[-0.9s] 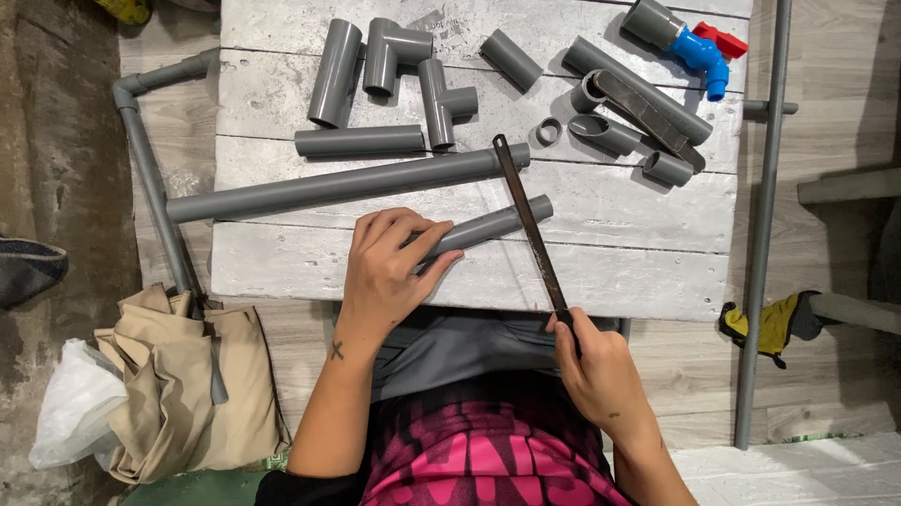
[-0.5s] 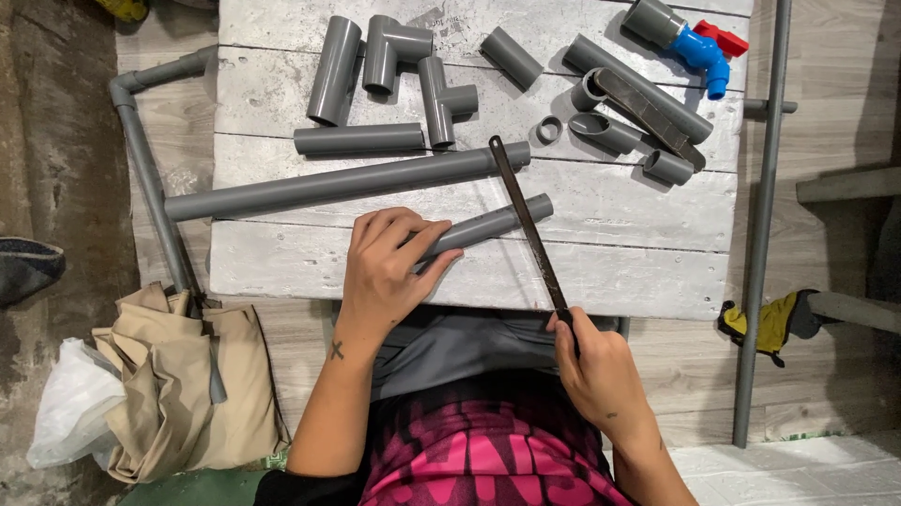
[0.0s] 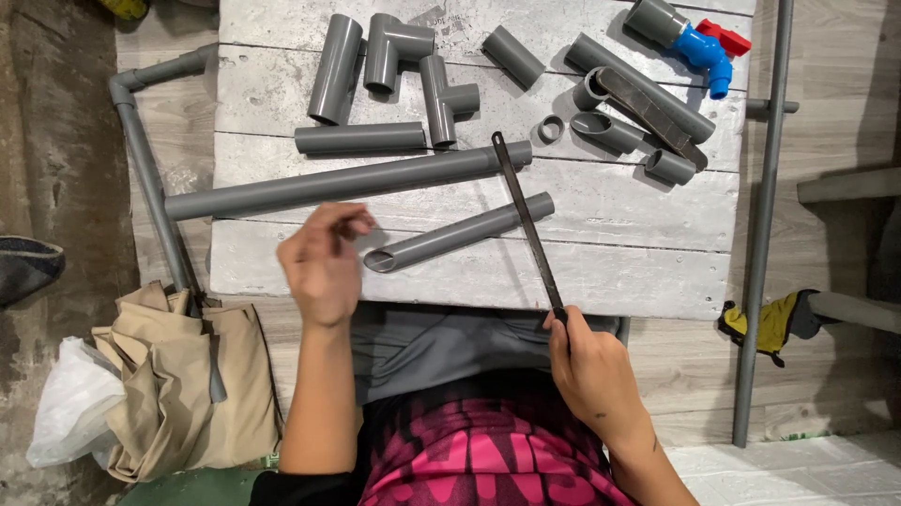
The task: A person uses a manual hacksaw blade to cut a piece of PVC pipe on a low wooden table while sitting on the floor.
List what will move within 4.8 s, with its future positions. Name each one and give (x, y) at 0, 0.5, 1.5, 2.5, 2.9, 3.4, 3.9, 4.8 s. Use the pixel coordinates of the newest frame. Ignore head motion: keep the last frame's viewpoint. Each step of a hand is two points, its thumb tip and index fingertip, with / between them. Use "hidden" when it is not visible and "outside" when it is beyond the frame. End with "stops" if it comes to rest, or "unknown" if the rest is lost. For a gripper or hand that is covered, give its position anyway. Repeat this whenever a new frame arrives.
gray PVC pipe with angled end: (460, 233) (460, 233) (463, 232) (548, 205) (673, 169) (749, 122) (810, 129) (748, 145)
hacksaw blade with black grip: (531, 236) (531, 235) (531, 234) (676, 212) (746, 213) (738, 216) (701, 236) (675, 238)
left hand: (328, 231)/(357, 212) (411, 237)/(414, 224) (464, 242)/(450, 217) (526, 220)/(529, 194) (656, 181)/(653, 101) (737, 133)/(718, 83) (796, 154)/(799, 91) (702, 219)/(667, 186)
right hand: (554, 327)/(553, 327) (555, 326)/(551, 328) (550, 326)/(550, 332) (660, 305)/(639, 317) (708, 307)/(682, 317) (700, 303)/(676, 311) (677, 306)/(663, 317) (611, 334)/(591, 339)

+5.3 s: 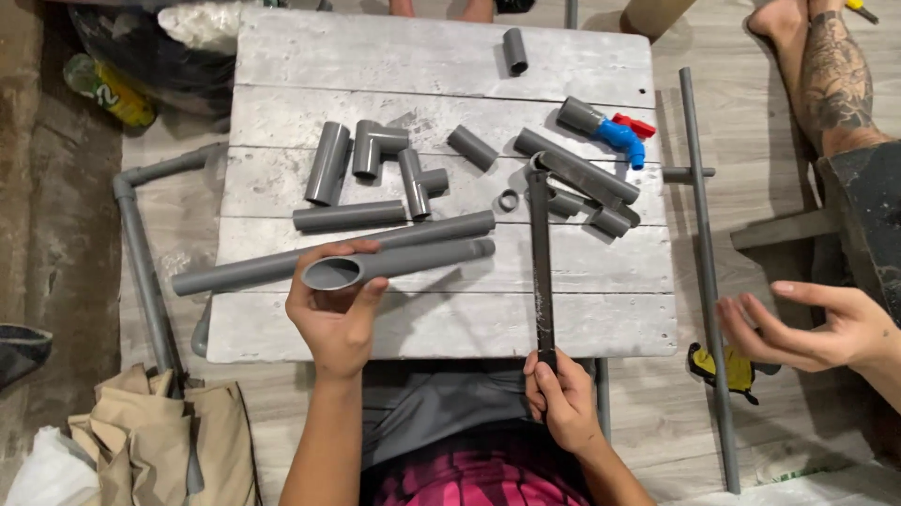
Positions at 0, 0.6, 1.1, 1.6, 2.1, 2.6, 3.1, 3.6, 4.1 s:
gray PVC pipe with angled end: (403, 260) (384, 287) (394, 284) stops
hacksaw blade with black grip: (542, 274) (493, 300) (484, 303) (476, 305) stops
left hand: (383, 274)/(349, 255) (363, 308)/(331, 286) (363, 304)/(349, 287) (416, 280)/(412, 268) stops
right hand: (538, 364)/(525, 374) (507, 378)/(501, 390) (499, 382)/(491, 394) (491, 386)/(483, 394) (491, 392)/(483, 385) (485, 395)/(481, 382) (477, 402)/(476, 373) (476, 397)/(474, 373) (483, 389)/(470, 386)

